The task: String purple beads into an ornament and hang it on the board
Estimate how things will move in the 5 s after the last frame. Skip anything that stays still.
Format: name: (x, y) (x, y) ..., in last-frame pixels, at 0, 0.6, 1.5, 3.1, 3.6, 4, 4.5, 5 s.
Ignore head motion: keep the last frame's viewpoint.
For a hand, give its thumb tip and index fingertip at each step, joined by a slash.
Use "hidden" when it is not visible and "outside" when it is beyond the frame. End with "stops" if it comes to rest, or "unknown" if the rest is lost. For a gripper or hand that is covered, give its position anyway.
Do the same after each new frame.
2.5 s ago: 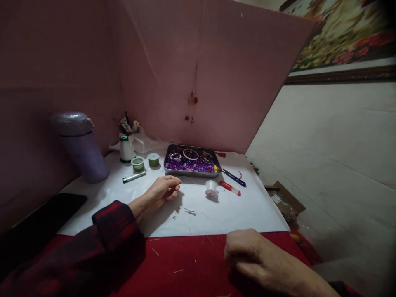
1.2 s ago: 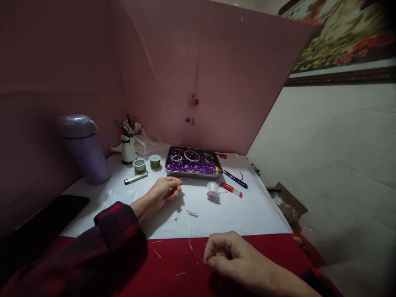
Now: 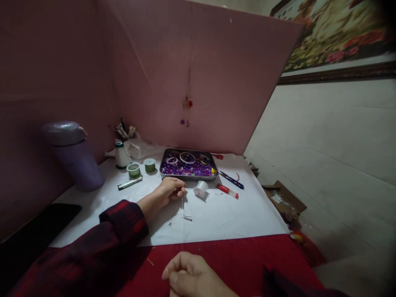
length of clear beading cord: (184, 223) (186, 191) (187, 185) hidden hidden hidden (187, 185) hidden
left hand: (186, 185)/(185, 185) (186, 183)/(184, 186) (191, 185)/(186, 183) (127, 158)/(128, 159) unknown
right hand: (167, 278)/(166, 277) (190, 233)/(192, 232) (189, 184)/(189, 187) (203, 173)/(203, 177) (203, 173)/(203, 178) (204, 174)/(204, 178) (195, 183)/(194, 189) (190, 189)/(189, 192)

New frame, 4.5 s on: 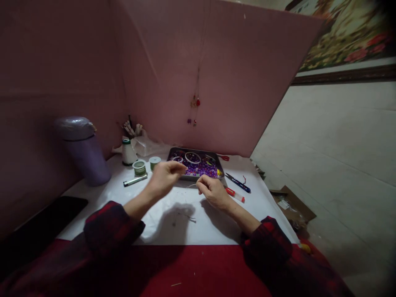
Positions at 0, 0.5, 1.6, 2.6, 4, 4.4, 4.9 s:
dark blue thread snips: (238, 183) (238, 183) (236, 179) (201, 187) (204, 202) stops
short red string: (244, 179) (244, 179) hidden (194, 195) (198, 198) stops
left hand: (179, 171)/(182, 170) (191, 191)/(193, 195) (192, 187)/(191, 191) (193, 189)/(191, 195) (198, 189)/(194, 195) stops
right hand: (200, 184)/(199, 189) (195, 189)/(194, 192) (242, 181)/(240, 181) (205, 181)/(205, 189) (203, 193)/(203, 207) stops

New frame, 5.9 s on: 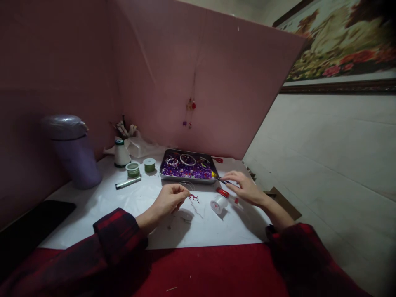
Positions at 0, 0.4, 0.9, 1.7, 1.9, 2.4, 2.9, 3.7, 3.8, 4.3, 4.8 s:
white spool of clear cord: (219, 205) (218, 184) (209, 171) (200, 158) stops
length of clear beading cord: (186, 186) (183, 186) (179, 187) (179, 183) (164, 177) (173, 179) (190, 197) (186, 202) stops
short red string: (194, 198) (197, 211) (193, 204) (181, 194) (194, 198) (229, 162) (220, 173) stops
left hand: (191, 192)/(188, 196) (193, 203)/(190, 208) (186, 197)/(184, 204) (175, 181)/(174, 185) (161, 169)/(158, 172) (170, 178)/(170, 183) (189, 201)/(191, 201) (186, 200)/(186, 200) (184, 199)/(183, 200) (186, 198)/(186, 201) (187, 202)/(184, 204)
right hand: (227, 187)/(220, 182) (223, 188)/(216, 182) (203, 155)/(199, 154) (180, 199)/(181, 199) (198, 197)/(198, 200) (231, 160)/(229, 159) (197, 187)/(187, 186) (185, 203)/(189, 208) (187, 202)/(191, 208) stops

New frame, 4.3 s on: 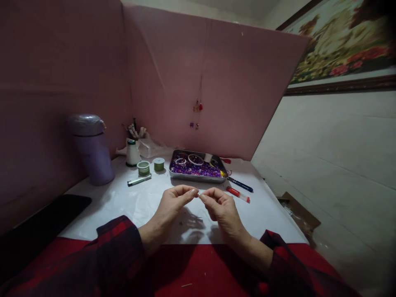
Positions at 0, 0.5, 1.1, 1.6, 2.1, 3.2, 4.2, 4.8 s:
left hand: (198, 190)/(197, 194) (199, 195)/(195, 197) (200, 197)/(196, 200) (192, 188)/(197, 183) (184, 197)/(197, 185) (191, 194)/(196, 199) (209, 171)/(213, 173) (188, 165)/(191, 168)
right hand: (201, 194)/(203, 200) (201, 195)/(204, 201) (203, 194)/(205, 200) (202, 194)/(204, 199) (205, 193)/(206, 199) (199, 199)/(200, 205) (202, 207)/(202, 213) (203, 207)/(203, 213)

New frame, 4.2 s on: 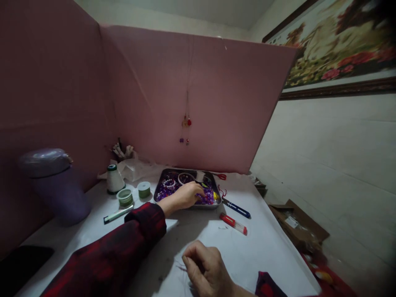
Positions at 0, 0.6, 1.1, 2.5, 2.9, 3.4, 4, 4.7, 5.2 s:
small red bead: hidden hidden hidden hidden (206, 185) (201, 180) (195, 174) (195, 175) hidden
left hand: (200, 197)/(205, 199) (177, 191)/(181, 193) (205, 196)/(209, 197) (209, 193)/(209, 193) (206, 185)/(206, 187) (191, 171)/(188, 174) (192, 172)/(198, 171) (196, 176)/(198, 173) (189, 176)/(190, 176)

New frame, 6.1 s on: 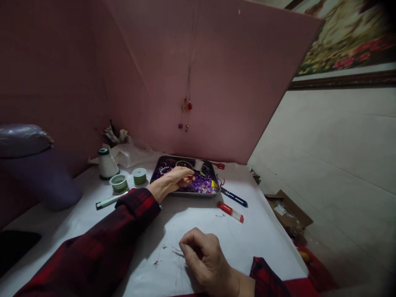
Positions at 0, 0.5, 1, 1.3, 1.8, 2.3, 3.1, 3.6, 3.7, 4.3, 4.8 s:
left hand: (195, 175)/(193, 176) (182, 158)/(193, 162) (180, 179)/(181, 179) (178, 183)/(179, 183) (188, 168)/(185, 173) (186, 169)/(187, 167) (183, 167)/(185, 164) (182, 171)/(188, 166) (183, 173)/(188, 168) (163, 180)/(164, 179) (164, 176)/(165, 178)

